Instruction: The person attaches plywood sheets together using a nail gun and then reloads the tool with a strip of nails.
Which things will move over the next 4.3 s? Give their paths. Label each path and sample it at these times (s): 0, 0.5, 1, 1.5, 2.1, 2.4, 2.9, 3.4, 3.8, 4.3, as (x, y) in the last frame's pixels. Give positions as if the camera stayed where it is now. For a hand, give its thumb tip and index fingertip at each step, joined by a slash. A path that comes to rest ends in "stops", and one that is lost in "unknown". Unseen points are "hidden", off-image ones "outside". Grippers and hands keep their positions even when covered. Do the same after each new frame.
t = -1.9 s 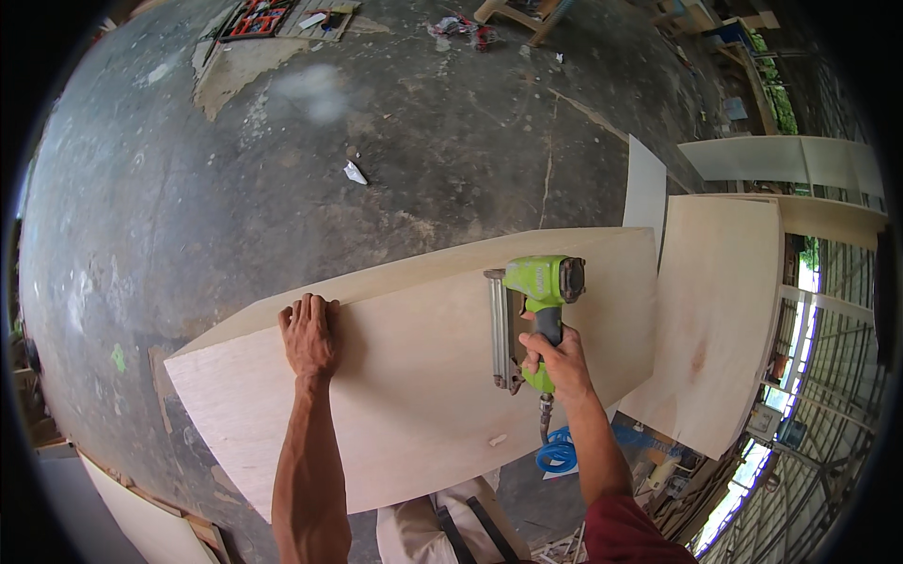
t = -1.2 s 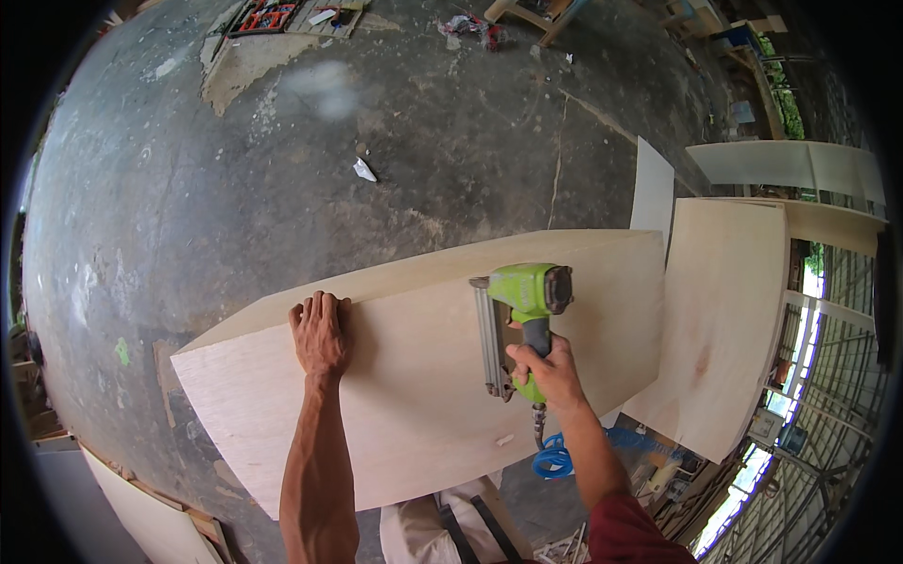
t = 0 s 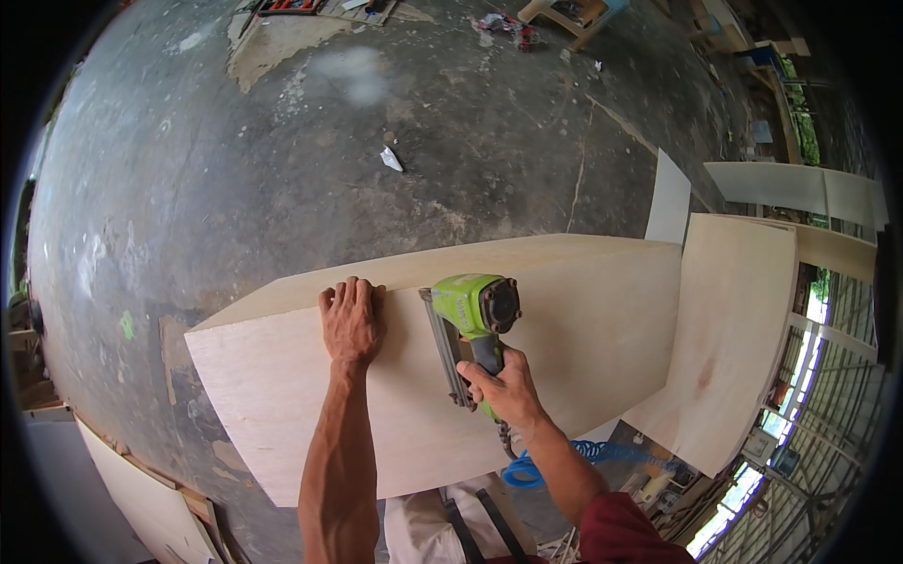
green pneumatic nail gun: (471, 324) (438, 333) (441, 334) (475, 419) (421, 466) (401, 385) (414, 342) (413, 345) (391, 350) (374, 351)
left hand: (380, 287)/(369, 295) (376, 287)/(367, 295) (376, 287)/(368, 294) (394, 277)/(387, 274) (222, 322)/(225, 329) (224, 325)/(230, 329) (225, 334)/(238, 342) stops
right hand: (461, 364)/(469, 367) (428, 375)/(436, 368) (428, 378)/(437, 373) (463, 448)/(472, 452) (403, 493)/(410, 473) (377, 420)/(392, 394) (390, 375)/(405, 350) (393, 379)/(406, 355) (371, 387)/(384, 361) (354, 390)/(367, 366)

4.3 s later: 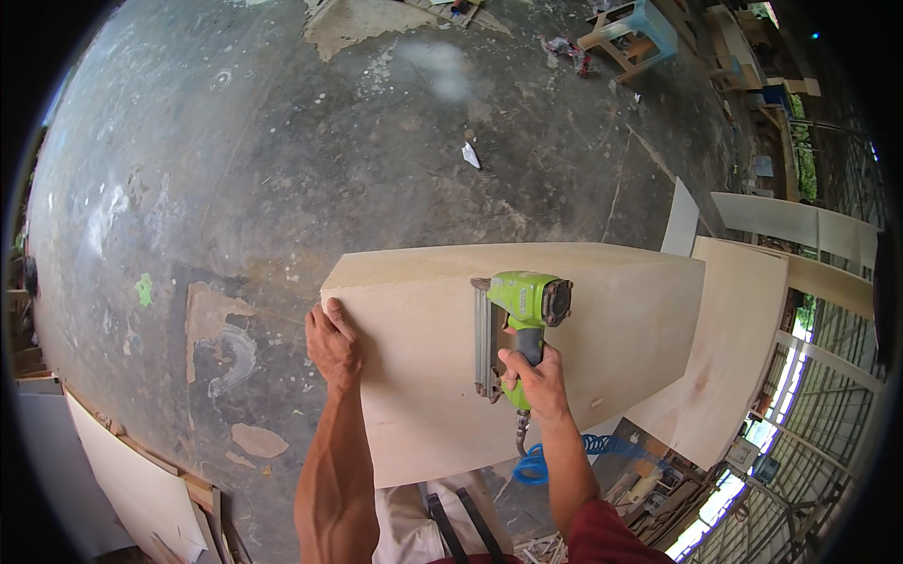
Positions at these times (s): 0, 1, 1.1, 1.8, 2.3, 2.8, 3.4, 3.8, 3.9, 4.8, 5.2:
green pneumatic nail gun: (519, 319) (515, 422) (531, 449) (627, 532) outside outside outside (629, 552) (637, 541) (675, 505) (684, 514)
gray strip of nails: hidden hidden hidden (728, 446) (728, 446) (728, 446) (728, 446) (728, 446) (728, 446) (714, 409) (725, 440)
left hand: (332, 301)/(333, 312) (330, 294)/(331, 302) (326, 292)/(325, 290) (542, 501)/(591, 473) (605, 557)/(638, 555) (621, 553)/(632, 554) (650, 525)/(652, 519) (690, 469)/(688, 467) (704, 444)/(703, 442) (716, 397)/(715, 395) (727, 430)/(726, 427)
right hand: (501, 353)/(504, 333) (495, 449)/(499, 453) (509, 474)/(512, 476) (607, 548)/(608, 538) outside outside outside (624, 556)/(623, 558) (632, 545)/(634, 545) (670, 511)/(672, 509) (681, 517)/(681, 516)

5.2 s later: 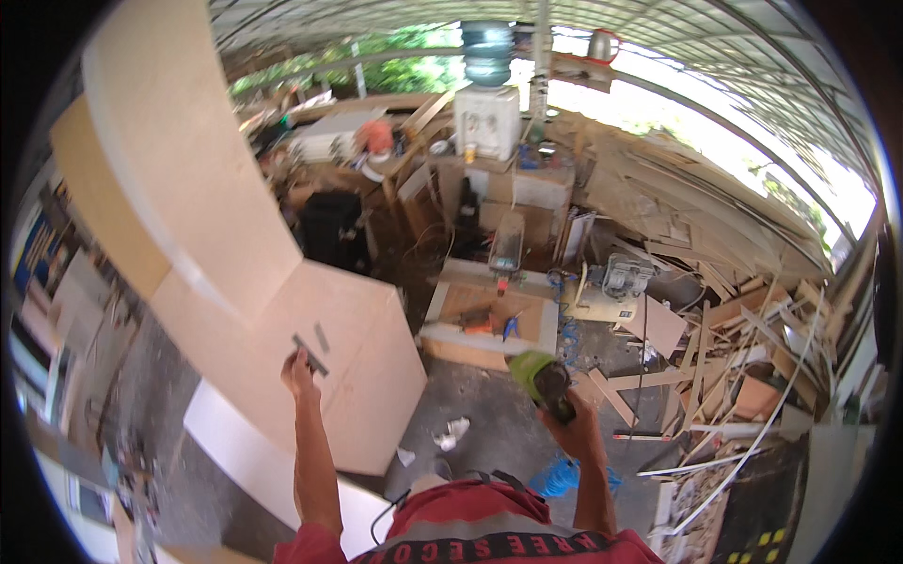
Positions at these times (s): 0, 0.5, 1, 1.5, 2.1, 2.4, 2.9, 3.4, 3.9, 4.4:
green pneumatic nail gun: (543, 384) (474, 429) outside hidden outside hidden hidden hidden hidden hidden
gray strip of nails: (310, 355) (350, 505) outside hidden hidden hidden hidden hidden hidden hidden
left hand: (301, 348)/(303, 349) (342, 483)/(335, 474) outside unknown
right hand: (541, 413)/(554, 391) (478, 460)/(481, 464) outside unknown

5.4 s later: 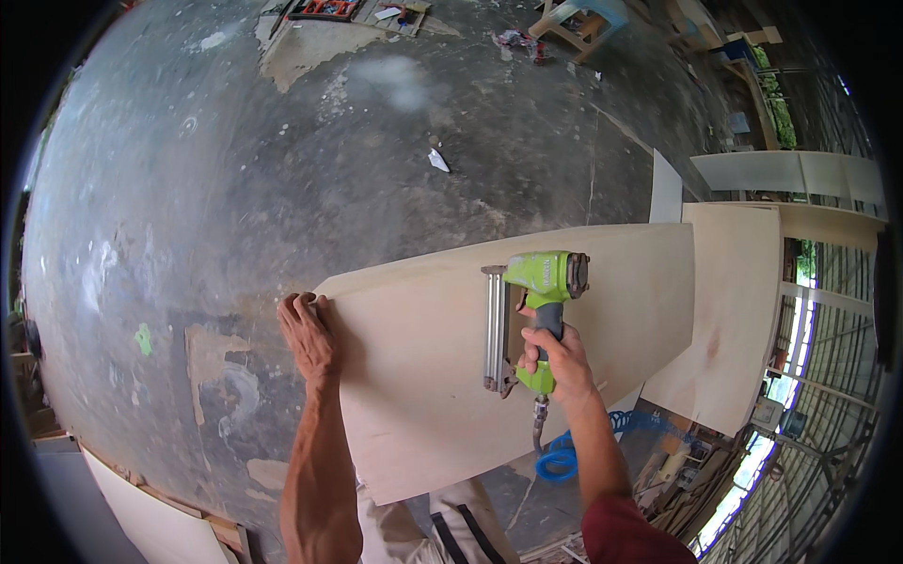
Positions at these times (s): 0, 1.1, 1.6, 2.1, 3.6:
green pneumatic nail gun: (539, 299) (531, 300) (513, 301) (498, 309) (429, 320)
right hand: (527, 332)/(521, 313) (522, 335)/(517, 316) (503, 339)/(499, 321) (487, 348)/(483, 330) (420, 364)/(422, 347)

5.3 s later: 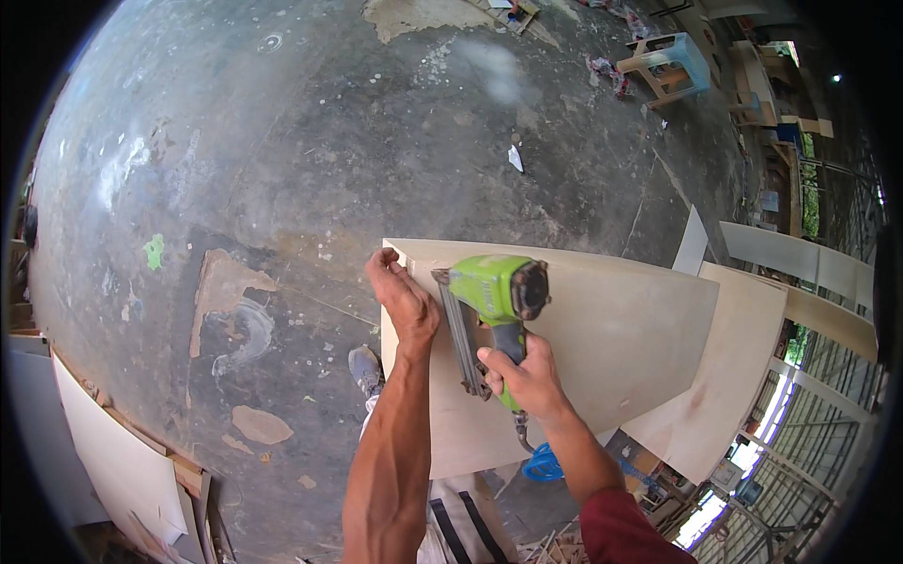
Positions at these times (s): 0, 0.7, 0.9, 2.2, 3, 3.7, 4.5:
green pneumatic nail gun: (492, 309) (558, 397) (562, 383) (481, 253) (476, 288) (481, 295) (479, 324)
left hand: (392, 260)/(390, 250) (415, 358)/(407, 355) (411, 399)/(405, 398) (421, 399)/(417, 409) stops
right hand: (480, 350)/(485, 345) (551, 430)/(555, 426) (559, 413)/(566, 411) (494, 282)/(494, 274) (495, 324)/(498, 317) (501, 332)/(507, 329) (496, 362)/(495, 351)

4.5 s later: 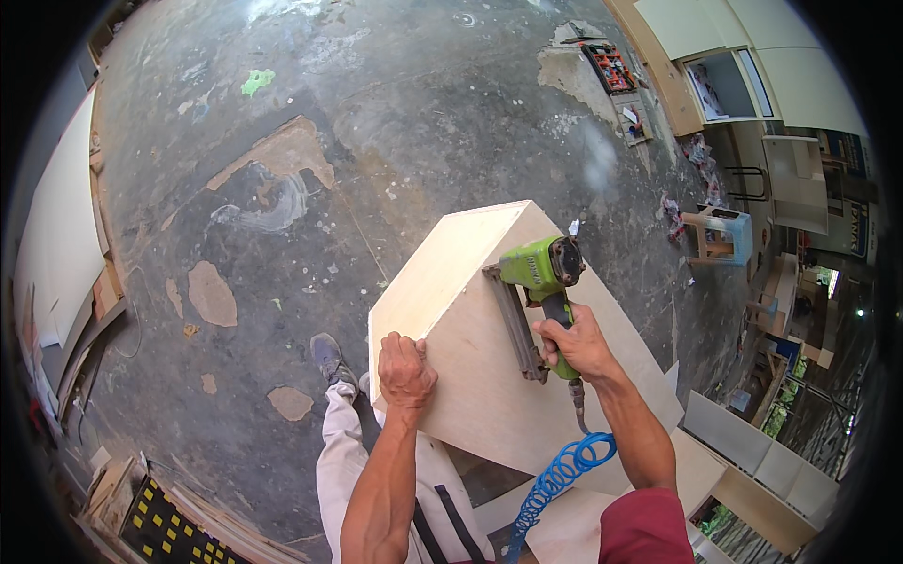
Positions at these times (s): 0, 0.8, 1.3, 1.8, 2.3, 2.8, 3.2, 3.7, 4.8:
green pneumatic nail gun: (538, 285) (534, 292) (537, 295) (520, 316) (514, 322) (515, 321) (505, 343) (488, 354) (484, 381)
left hand: (421, 344)/(413, 349) (421, 344)/(413, 349) (419, 344)/(413, 349) (423, 343)/(414, 349) (424, 344)/(415, 350) (423, 343)/(415, 349) (424, 343)/(416, 349) (426, 341)/(418, 346) (412, 370)/(401, 362)
right hand: (535, 323)/(532, 319) (530, 330)/(534, 331) (530, 331)/(537, 338) (517, 359)/(517, 348) (511, 363)/(510, 344) (512, 361)/(510, 347) (502, 383)/(504, 366) (487, 392)/(490, 383) (472, 418)/(478, 409)

